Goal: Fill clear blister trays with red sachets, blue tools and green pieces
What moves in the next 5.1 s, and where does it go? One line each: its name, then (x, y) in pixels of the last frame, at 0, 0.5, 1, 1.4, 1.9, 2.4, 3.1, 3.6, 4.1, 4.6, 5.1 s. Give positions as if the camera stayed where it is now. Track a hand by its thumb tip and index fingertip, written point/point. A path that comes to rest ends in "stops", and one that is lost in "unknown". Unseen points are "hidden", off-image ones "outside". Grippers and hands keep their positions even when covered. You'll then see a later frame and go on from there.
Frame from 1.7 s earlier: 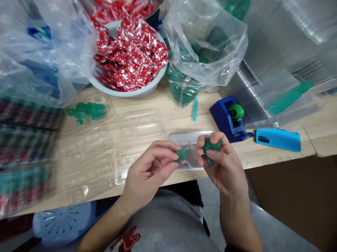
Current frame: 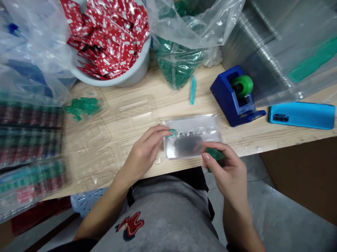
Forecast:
small handful of green pieces: (214, 154) (214, 154) (207, 160) (197, 161) (203, 168) (205, 160) (206, 155) (204, 165) (206, 163) (207, 162) (206, 172)
green plastic piece: hidden hidden hidden hidden (189, 164) (182, 134) (181, 137) (181, 136) stops
green plastic piece: hidden hidden hidden hidden hidden hidden hidden (194, 152) (191, 152) (193, 146) (191, 161)
left hand: (164, 138)/(175, 135) (166, 138)/(171, 131) (169, 137)/(174, 130) (185, 166)/(192, 153) (182, 168)/(187, 164) (182, 135)/(186, 130) (184, 141)/(192, 137) (190, 148)/(194, 149) (186, 149)/(189, 151) (189, 154)/(191, 153) (192, 168)/(201, 158)
right hand: (201, 153)/(202, 145) (202, 153)/(202, 146) (202, 153)/(199, 136) (189, 164)/(195, 154) (185, 170)/(191, 165) (192, 152)/(194, 134) (208, 160)/(203, 135) (197, 158)/(196, 145) (196, 155)/(192, 158) (192, 154)/(191, 149) (193, 160)/(195, 162)

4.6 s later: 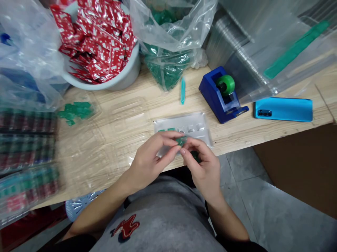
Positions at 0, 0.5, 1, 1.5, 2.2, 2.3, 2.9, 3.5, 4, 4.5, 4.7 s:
small handful of green pieces: (195, 155) (194, 164) (206, 161) (203, 150) (206, 152) (221, 146) (207, 127) (189, 146) (210, 127) (199, 127) (200, 126)
green plastic piece: (181, 141) (180, 155) (180, 129) stops
green plastic piece: hidden hidden hidden hidden (193, 148) (204, 139) (190, 128) stops
left hand: (177, 148)/(179, 147) (180, 161)/(188, 151) (188, 134)/(182, 127) (184, 134)/(189, 125) (183, 146)/(189, 141) (175, 143)/(180, 134) (162, 139)/(169, 135) (183, 155)/(186, 150) (179, 159)/(181, 156) (180, 152)/(180, 153) (178, 153)/(179, 155)
right hand: (180, 149)/(180, 144) (182, 154)/(184, 157) (201, 143)/(200, 137) (212, 139)/(203, 130) (195, 150)/(192, 141) (202, 140)/(200, 134) (192, 130)/(187, 117) (188, 151)/(184, 134) (208, 132)/(202, 121) (200, 128)/(191, 130) (200, 128)/(191, 122)

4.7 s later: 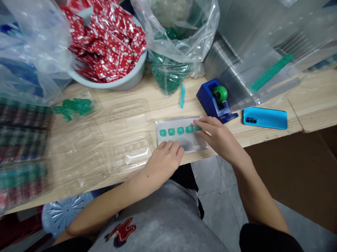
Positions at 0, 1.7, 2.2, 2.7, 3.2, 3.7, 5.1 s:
clear blister tray: (181, 136) (276, 71) stops
large handful of green pieces: hidden hidden hidden (177, 31) (185, 90) (193, 113) (187, 126)
right hand: (197, 130)/(190, 124) (282, 96)/(295, 76) (241, 111)/(237, 102) (229, 115)/(221, 110) (194, 79)/(179, 86) (189, 105)/(186, 104) (186, 111)/(182, 114)

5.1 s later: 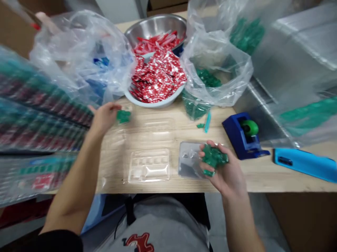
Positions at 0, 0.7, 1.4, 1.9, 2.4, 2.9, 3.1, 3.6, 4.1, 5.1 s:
large handful of green pieces: (214, 157) (203, 154) (229, 158) (226, 157) (225, 159) (217, 159) (219, 162) (230, 165) (230, 164) (230, 167)
green plastic piece: (201, 126) (201, 126) (201, 126) (201, 126) (200, 125) (207, 146) (206, 150) (197, 157) (193, 154) hidden
left hand: (120, 105)/(120, 109) (196, 157)/(204, 151) (186, 160)/(187, 153) (190, 149)/(192, 147) (201, 129)/(202, 128) (209, 150)/(211, 144) (207, 154)/(204, 148) (197, 159)/(198, 152) (196, 157)/(195, 155) (207, 157)/(207, 152)
right hand: (214, 143)/(210, 144) (209, 138)/(202, 138) (234, 142)/(228, 142) (231, 140)/(224, 141) (229, 143)/(223, 143) (209, 152)/(209, 144) (209, 154)/(211, 152) (225, 155)/(222, 151) (231, 154)/(227, 151) (225, 156)/(222, 152)

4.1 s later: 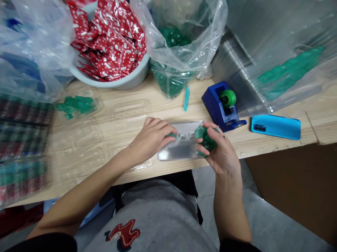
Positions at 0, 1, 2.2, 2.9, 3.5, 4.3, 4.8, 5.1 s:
large handful of green pieces: (207, 139) (207, 142) (205, 143) (231, 144) (226, 143) (223, 138) (218, 148) (220, 151)
left hand: (175, 137)/(175, 135) (184, 135)/(184, 130) (201, 144)/(208, 132) (193, 132)/(196, 131) (194, 137)/(193, 135) (200, 148)/(206, 137) (200, 144)/(208, 140) (205, 147)/(209, 141)
right hand: (207, 128)/(205, 125) (201, 131)/(199, 128) (220, 123)/(198, 128) (237, 129)/(226, 125) (232, 129)/(223, 126) (231, 124)/(222, 123) (203, 144)/(199, 135) (206, 146)/(203, 144)

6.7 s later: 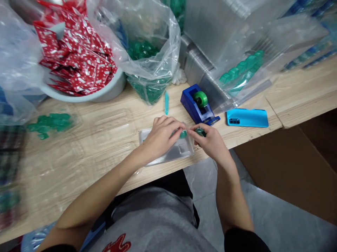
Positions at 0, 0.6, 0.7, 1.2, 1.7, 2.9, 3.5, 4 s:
clear blister tray: (167, 146) (167, 146) (166, 144) (165, 146) (170, 158) (249, 68) stops
large handful of green pieces: (200, 132) (210, 142) (209, 145) (208, 155) (207, 156) (190, 154) (187, 153) (191, 160)
green plastic piece: hidden hidden hidden hidden hidden hidden (170, 145) (170, 152)
left hand: (181, 131)/(184, 131) (167, 161)/(165, 164) (165, 160)/(162, 165) (163, 159)/(160, 165) (180, 143)/(191, 133) (179, 148)/(188, 137) (164, 142)/(166, 146) (167, 149)/(166, 151)
right hand: (184, 130)/(190, 133) (212, 130)/(204, 129) (209, 134)/(203, 133) (199, 146)/(194, 143) (194, 149)/(190, 136) (204, 126)/(164, 140) (171, 150)/(171, 143) (179, 147)/(175, 150)

